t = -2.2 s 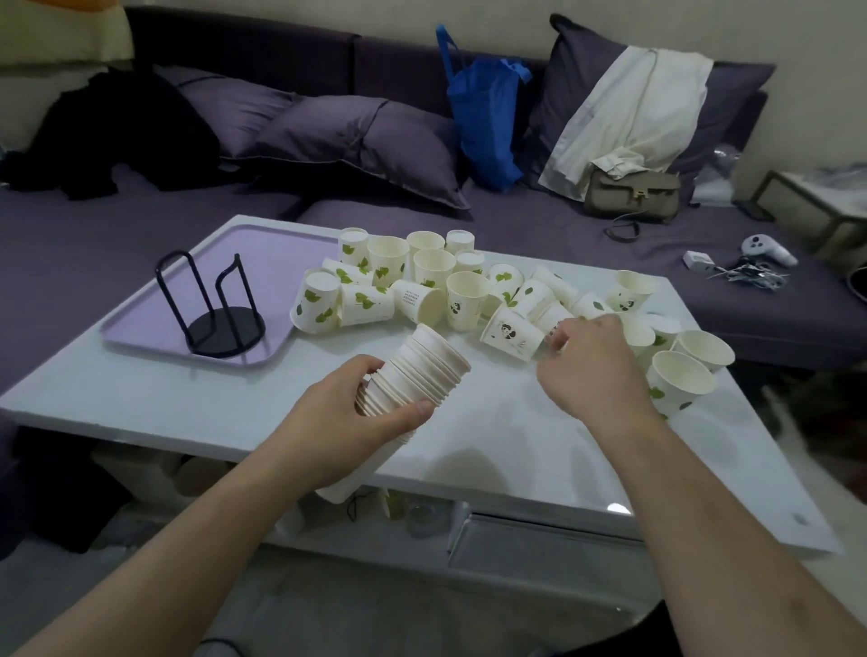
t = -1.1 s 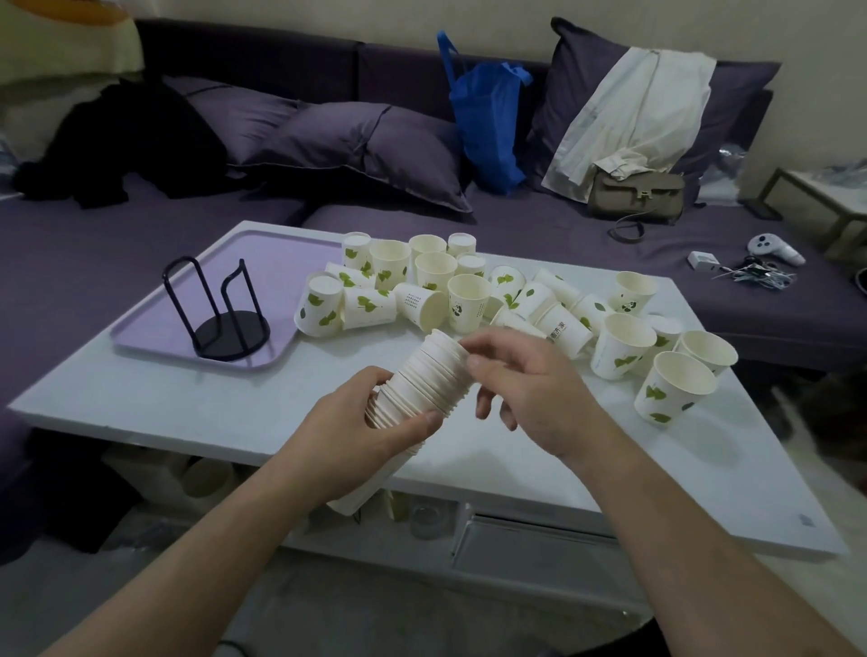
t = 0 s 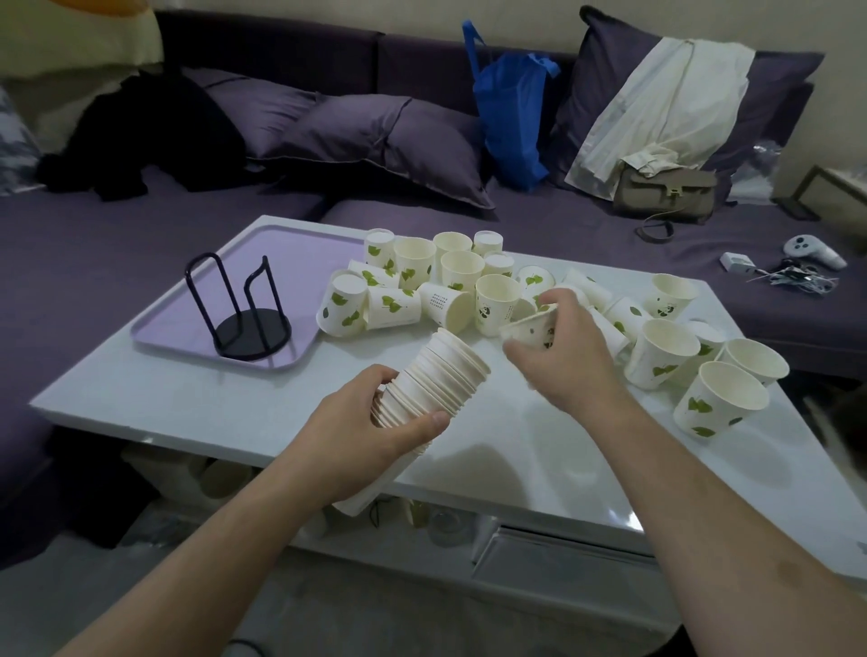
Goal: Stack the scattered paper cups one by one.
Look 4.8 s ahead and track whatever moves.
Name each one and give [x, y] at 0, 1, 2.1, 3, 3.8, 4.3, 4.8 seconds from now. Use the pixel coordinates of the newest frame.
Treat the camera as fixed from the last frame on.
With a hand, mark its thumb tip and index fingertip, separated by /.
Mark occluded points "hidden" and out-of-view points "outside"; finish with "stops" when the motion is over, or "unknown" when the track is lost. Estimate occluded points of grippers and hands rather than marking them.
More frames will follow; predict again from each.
stack of nested paper cups: [410, 417] [410, 402] [404, 399] [377, 380] [387, 400] [371, 394] [329, 382]
paper cup with dark print: [532, 331] [452, 337] hidden hidden hidden hidden hidden
paper cup with small panda print: [496, 303] [496, 303] [449, 329] hidden hidden hidden hidden
paper cup with printed text: [446, 306] [446, 306] [446, 306] [439, 298] [464, 309] [418, 328] hidden
left hand: [444, 416]/[413, 385] [440, 398]/[408, 373] [430, 397]/[400, 375] [403, 371]/[378, 356] [411, 402]/[384, 375] [396, 394]/[367, 373] [349, 374]/[322, 360]
right hand: [511, 344]/[533, 302] [482, 316]/[462, 307] [478, 325]/[483, 341] [439, 304]/[425, 307] [491, 292]/[485, 270] [441, 312]/[419, 311] [409, 356]/[391, 291]

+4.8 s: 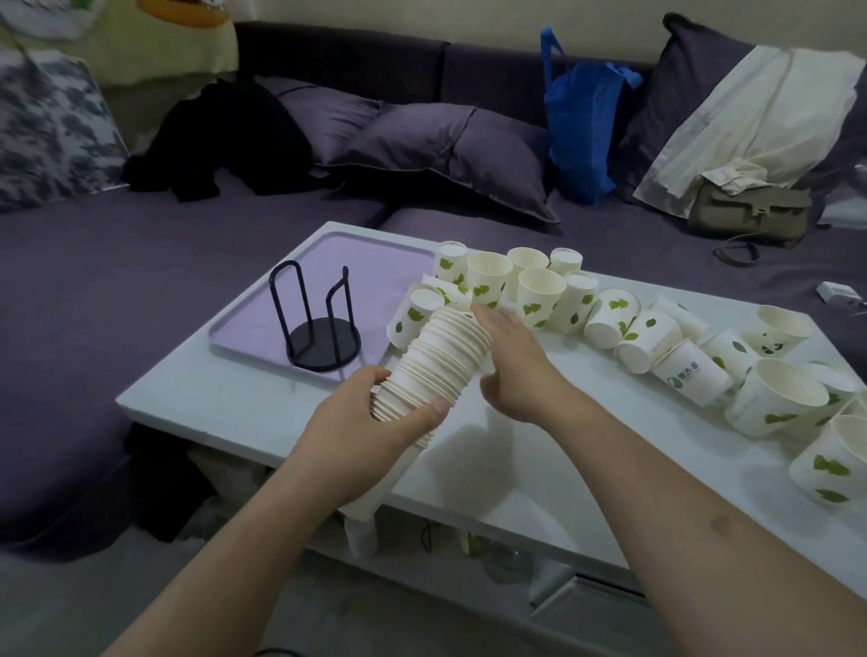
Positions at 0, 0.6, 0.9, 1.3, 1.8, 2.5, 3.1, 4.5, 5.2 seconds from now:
stack of nested paper cups: [416, 406] [411, 405] [428, 417] [433, 414] [406, 405] [351, 394] [378, 394] [397, 390] [387, 360]
green-leaf paper cup: [483, 336] [488, 346] [544, 315] [496, 338] hidden hidden hidden hidden hidden
green-leaf paper cup: [415, 316] [415, 316] [415, 316] [415, 316] [415, 316] [423, 348] [483, 358] hidden hidden
green-leaf paper cup: [448, 293] [448, 293] [448, 293] [448, 293] [448, 293] [448, 293] [448, 293] [448, 293] [462, 308]
left hand: [442, 402]/[407, 382] [437, 400]/[402, 377] [453, 422]/[421, 391] [458, 424]/[425, 389] [430, 407]/[398, 387] [367, 392]/[339, 375] [396, 396]/[365, 375] [415, 398]/[386, 374] [404, 370]/[377, 348]
right hand: [490, 380]/[473, 309] [483, 376]/[488, 326] [542, 304]/[561, 288] [524, 309]/[496, 304] [503, 309]/[473, 294] [411, 358]/[396, 285] [478, 370]/[477, 314] [482, 343]/[477, 302] [449, 331]/[460, 307]

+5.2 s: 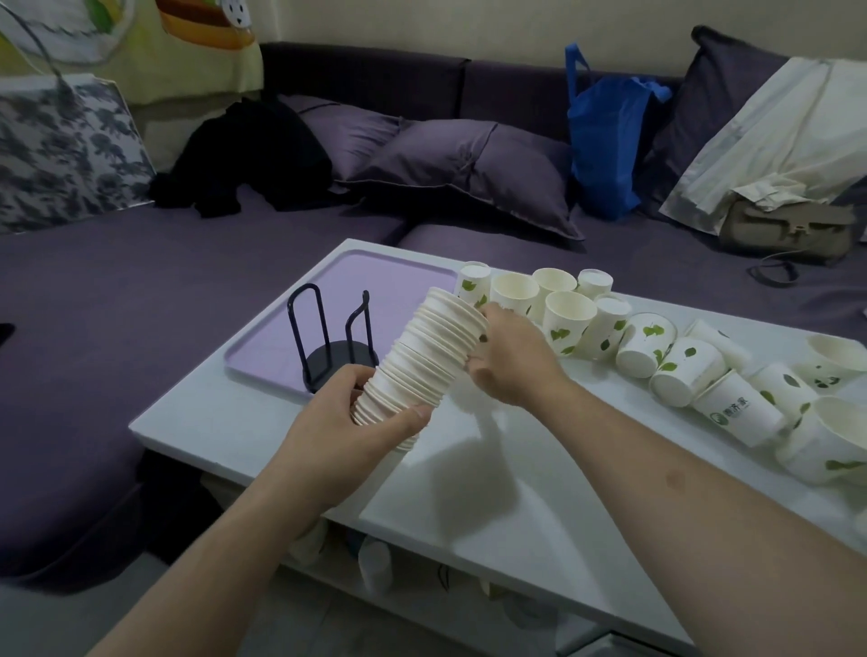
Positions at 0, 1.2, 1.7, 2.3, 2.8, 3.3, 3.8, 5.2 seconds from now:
stack of nested paper cups: [406, 396] [442, 397] [451, 393] [462, 401] [457, 386] [461, 358] [445, 341] [432, 334]
green-leaf paper cup: [482, 335] [501, 320] hidden hidden hidden hidden hidden hidden
green-leaf paper cup: [568, 322] [568, 322] [567, 326] [581, 268] [521, 301] hidden hidden hidden
left hand: [425, 407]/[395, 381] [457, 428]/[430, 381] [462, 424]/[434, 379] [469, 440]/[439, 384] [466, 432]/[434, 380] [481, 404]/[444, 350] [471, 385]/[437, 329] [455, 374]/[429, 326]
right hand: [469, 360]/[481, 335] [520, 317]/[483, 293] [569, 368]/[560, 320] [633, 257]/[621, 279] [562, 298]/[547, 270] [484, 333]/[512, 252] [498, 329]/[481, 286] [443, 320]/[453, 297]

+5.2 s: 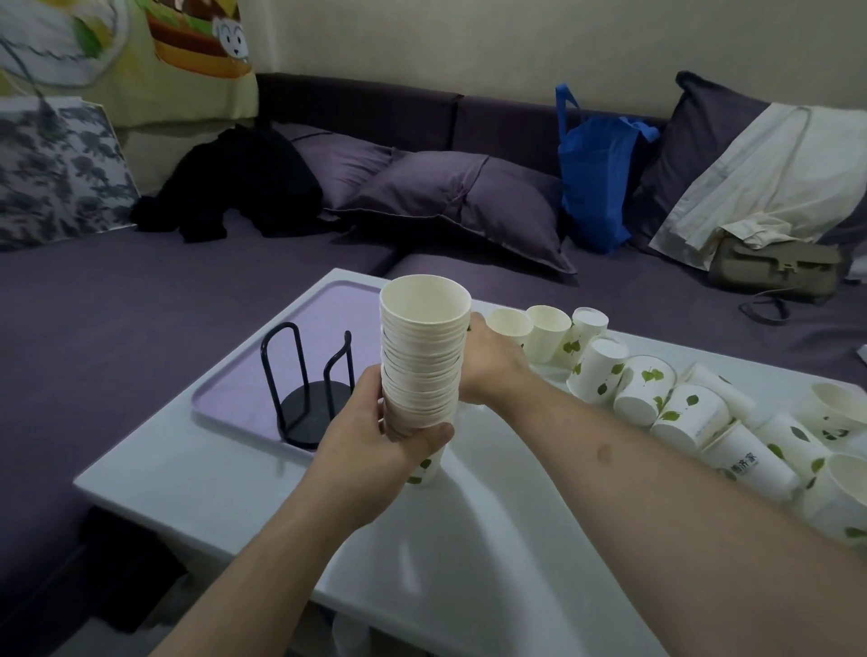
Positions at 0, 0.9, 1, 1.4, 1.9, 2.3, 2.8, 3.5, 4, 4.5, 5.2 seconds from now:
stack of nested paper cups: [421, 383] [426, 388] [421, 391] [421, 381] [431, 384] [433, 385] [438, 377] [444, 377] [445, 378] [450, 376] [492, 387]
green-leaf paper cup: hidden [470, 360] [468, 359] [485, 327] [514, 276] [443, 254] hidden hidden hidden hidden hidden
green-leaf paper cup: [508, 329] [508, 329] [508, 329] [508, 329] [508, 329] [508, 329] [508, 332] [507, 335] [532, 216] [455, 293] hidden
left hand: [446, 428]/[418, 374] [454, 433]/[423, 379] [449, 436]/[420, 379] [446, 429]/[419, 372] [454, 432]/[429, 384] [452, 435]/[434, 385] [462, 429]/[440, 387] [463, 426]/[441, 374] [482, 361]/[428, 288] [493, 343]/[441, 272] [515, 352]/[493, 289]
right hand: [434, 360]/[445, 335] [485, 371]/[492, 372] [505, 365]/[502, 363] [465, 369]/[458, 355] [548, 242]/[529, 241] [472, 198]/[442, 182] [403, 277]/[387, 249] [525, 367]/[509, 361] [582, 193]/[577, 222] [472, 315]/[468, 304] [551, 372]/[539, 345]

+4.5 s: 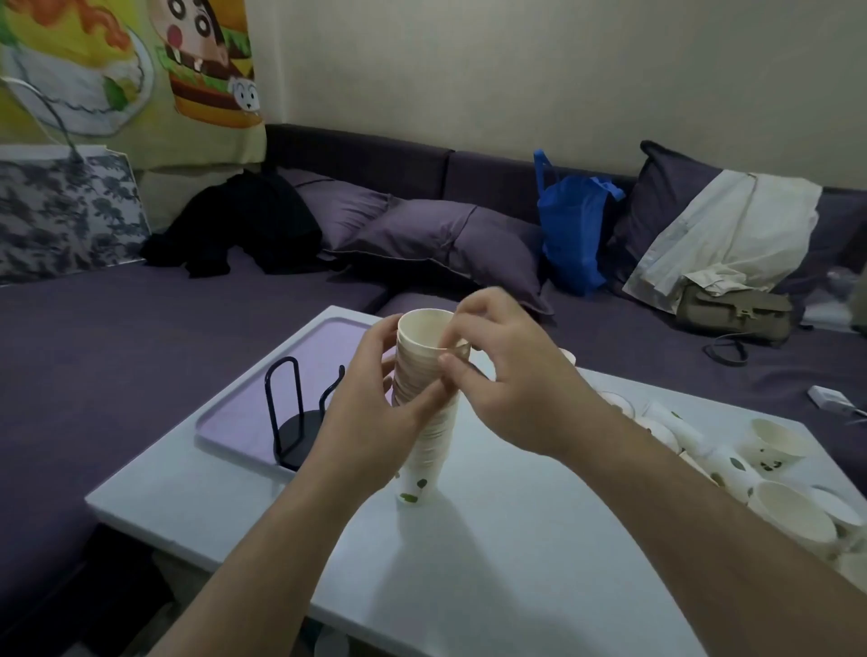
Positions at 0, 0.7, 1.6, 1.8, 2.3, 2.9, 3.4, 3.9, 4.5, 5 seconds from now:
stack of nested paper cups: [425, 406] [459, 417] [469, 426] [471, 428] [474, 427] [490, 408] [491, 407] [494, 420] [493, 423] [496, 417]
plain-sided white paper cup: [518, 367] [522, 364] [545, 267] [495, 310] [475, 351] hidden hidden hidden hidden hidden
paper cup with heart-shaped leaves: [557, 369] [557, 369] [557, 369] [557, 369] [557, 369] [546, 375] [523, 392] [589, 288] [520, 302] [500, 339]
left hand: [460, 380]/[421, 321] [479, 388]/[461, 336] [509, 371]/[452, 312] [514, 374]/[475, 331] [517, 373]/[472, 300] [518, 347]/[491, 311] [521, 352]/[493, 313] [527, 361]/[497, 324] [529, 363]/[502, 321] [527, 363]/[489, 299]
right hand: [444, 357]/[442, 348] [521, 406]/[511, 382] [602, 291]/[591, 280] [552, 336]/[538, 326] [507, 413]/[475, 342] [551, 372]/[558, 332] [516, 361]/[511, 345] [585, 313]/[570, 299] [510, 353]/[513, 305] [577, 341]/[567, 313]

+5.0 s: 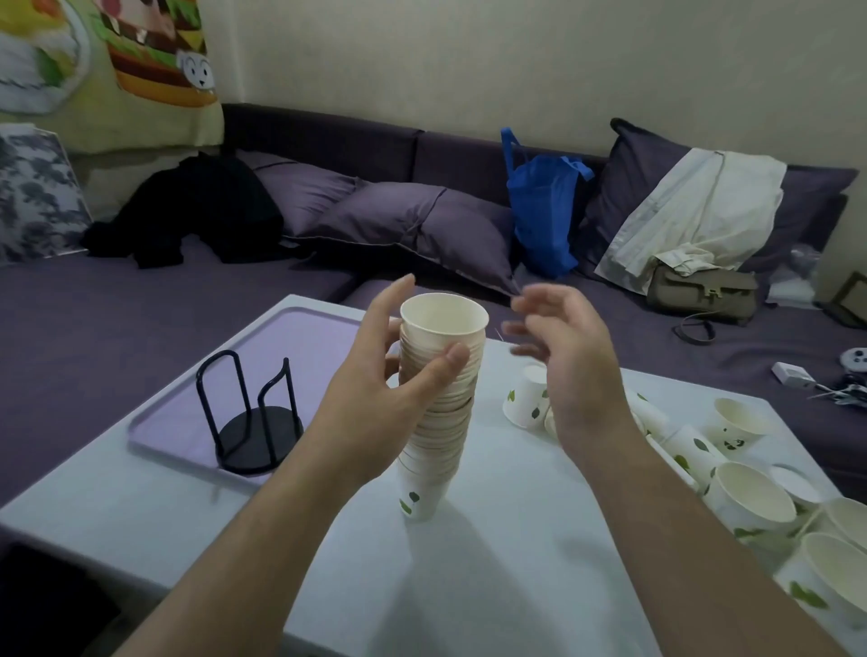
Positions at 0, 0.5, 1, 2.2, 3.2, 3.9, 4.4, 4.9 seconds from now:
stack of nested paper cups: [435, 408] [442, 408] [442, 407] [445, 417] [441, 413] [445, 408] [450, 409] [466, 425]
green-leaf paper cup: [528, 397] [524, 397] [485, 392] [554, 325] [448, 322] hidden hidden hidden
green-leaf paper cup: [569, 413] [569, 413] [569, 413] [569, 413] [569, 413] [516, 385] [517, 384] [579, 245]
left hand: [465, 347]/[428, 278] [473, 345]/[441, 287] [469, 347]/[437, 284] [475, 355]/[446, 290] [478, 338]/[434, 278] [473, 343]/[445, 291] [480, 337]/[450, 291] [504, 365]/[477, 314]
right hand: [529, 322]/[519, 292] [533, 420]/[529, 385] [511, 409]/[531, 381] [532, 328]/[543, 322] [473, 301]/[461, 271] [502, 398]/[521, 345] [500, 373]/[525, 361] [550, 227]/[588, 214]

